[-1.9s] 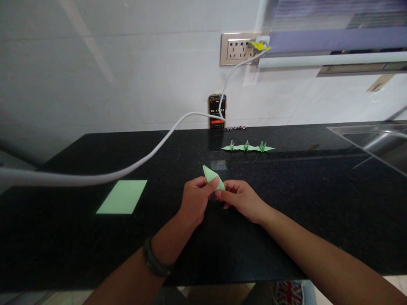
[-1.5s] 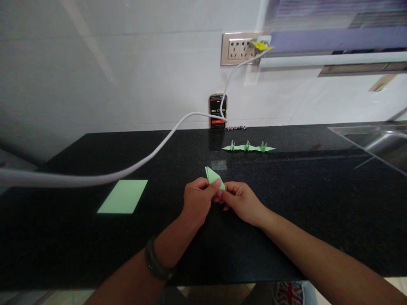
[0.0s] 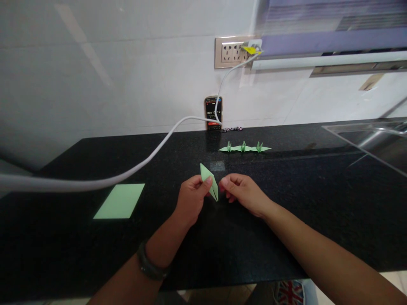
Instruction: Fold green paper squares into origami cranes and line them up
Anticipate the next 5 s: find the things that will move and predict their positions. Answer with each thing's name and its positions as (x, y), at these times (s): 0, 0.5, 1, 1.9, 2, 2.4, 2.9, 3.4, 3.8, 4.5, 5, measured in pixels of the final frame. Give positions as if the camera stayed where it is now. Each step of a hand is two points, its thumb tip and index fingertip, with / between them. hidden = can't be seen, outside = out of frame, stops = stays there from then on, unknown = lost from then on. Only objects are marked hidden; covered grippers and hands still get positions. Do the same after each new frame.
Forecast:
partly folded green paper crane: (209, 182) (221, 193) (221, 198) (223, 193) (224, 192) (226, 191) (225, 187) (219, 183) stops
left hand: (213, 179)/(216, 183) (228, 194)/(230, 200) (229, 200)/(232, 204) (226, 192)/(229, 196) (226, 193)/(229, 195) (230, 195)/(234, 200) (227, 193)/(227, 194) (222, 188)/(222, 191) (225, 192)/(223, 193) (224, 191)/(225, 192) (222, 187)/(225, 189)
right hand: (221, 182)/(221, 191) (223, 186)/(224, 189) (221, 192)/(222, 191) (229, 174)/(234, 188) (229, 174)/(231, 186) (225, 178)/(228, 192) (231, 172)/(233, 188) (223, 184)/(227, 181) (222, 186)/(224, 184) (223, 188)/(222, 186) (224, 188)/(219, 184)

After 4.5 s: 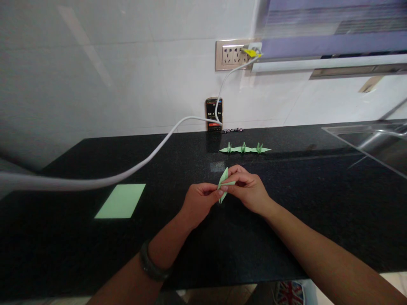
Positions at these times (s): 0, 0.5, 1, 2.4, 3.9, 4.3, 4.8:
left hand: (224, 191)/(225, 192) (223, 188)/(226, 189) (219, 184)/(212, 181) (219, 186)/(215, 178) (222, 187)/(222, 180) (225, 190)/(224, 187) (225, 190)/(227, 191)

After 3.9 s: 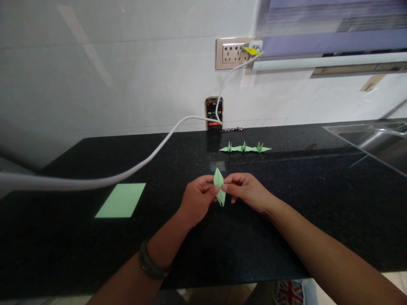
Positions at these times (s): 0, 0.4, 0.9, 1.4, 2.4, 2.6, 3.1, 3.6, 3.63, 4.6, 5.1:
left hand: (222, 186)/(222, 180) (226, 189)/(225, 186) (225, 189)/(228, 190) (218, 182)/(221, 192) (221, 186)/(222, 182) (221, 188)/(220, 181) (217, 182)/(222, 184) (222, 187)/(223, 183) (221, 187)/(223, 183) (221, 183)/(222, 187) (213, 178)/(215, 192)
right hand: (223, 188)/(222, 188) (223, 182)/(225, 186) (223, 185)/(223, 186) (224, 191)/(219, 180) (225, 186)/(223, 182) (224, 188)/(223, 183) (228, 184)/(227, 185) (225, 184)/(223, 180) (224, 184)/(223, 181) (223, 183)/(225, 186) (225, 182)/(223, 182)

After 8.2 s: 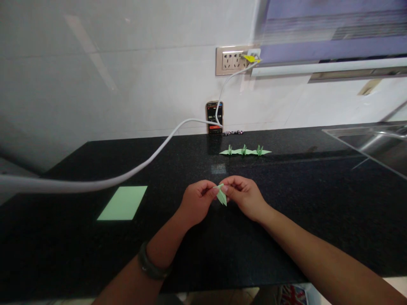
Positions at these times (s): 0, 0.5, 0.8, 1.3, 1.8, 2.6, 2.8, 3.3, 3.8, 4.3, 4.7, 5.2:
left hand: (219, 189)/(220, 193) (217, 186)/(217, 191) (218, 185)/(219, 190) (216, 184)/(216, 191) (214, 184)/(212, 177) (215, 183)/(213, 184) (216, 184)/(214, 185) (219, 193)/(221, 188) (221, 193)/(222, 186) (218, 187)/(217, 189) (218, 188)/(216, 190) (218, 188)/(214, 186)
right hand: (221, 188)/(221, 188) (220, 191)/(220, 193) (220, 191)/(221, 192) (221, 193)/(225, 201) (226, 182)/(222, 185) (224, 188)/(222, 185) (222, 192)/(220, 186) (224, 188)/(222, 185) (224, 187)/(221, 185) (221, 191)/(220, 191) (221, 188)/(223, 192) (222, 191)/(225, 184)

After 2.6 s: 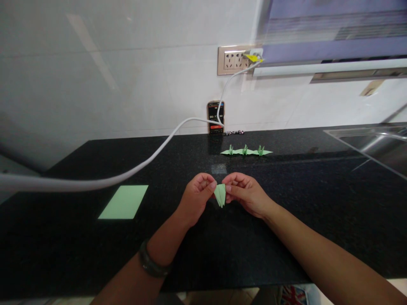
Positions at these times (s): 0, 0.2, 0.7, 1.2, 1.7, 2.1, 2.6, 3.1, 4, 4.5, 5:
partly folded green paper crane: (220, 194) (220, 195) (224, 193) (224, 193) (221, 191) (222, 192) (221, 193) (221, 195) (222, 198) (222, 184) (222, 186)
left hand: (217, 183)/(215, 184) (218, 183)/(216, 185) (221, 193)/(223, 188) (223, 192)/(223, 186) (219, 187)/(219, 189) (220, 187)/(218, 190) (220, 188)/(215, 185) (221, 189)/(214, 184) (222, 190)/(214, 184) (215, 180)/(220, 183) (222, 188)/(222, 187)
right hand: (226, 188)/(224, 184) (224, 192)/(221, 186) (226, 188)/(223, 184) (225, 186)/(223, 185) (223, 191)/(222, 190) (223, 188)/(224, 191) (223, 191)/(226, 184) (223, 191)/(225, 176) (230, 179)/(229, 171) (226, 186)/(224, 187) (224, 186)/(227, 182)

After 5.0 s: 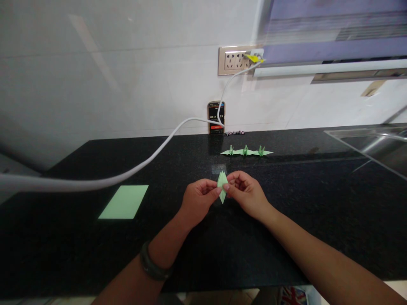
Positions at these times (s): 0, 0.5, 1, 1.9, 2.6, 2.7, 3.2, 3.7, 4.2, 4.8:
right hand: (224, 186)/(227, 183) (224, 187)/(227, 183) (223, 190)/(225, 186) (225, 191)/(221, 188) (225, 188)/(224, 186) (226, 190)/(222, 187) (226, 194)/(218, 193) (228, 192)/(219, 192) (227, 190)/(220, 185) (229, 190)/(222, 191)

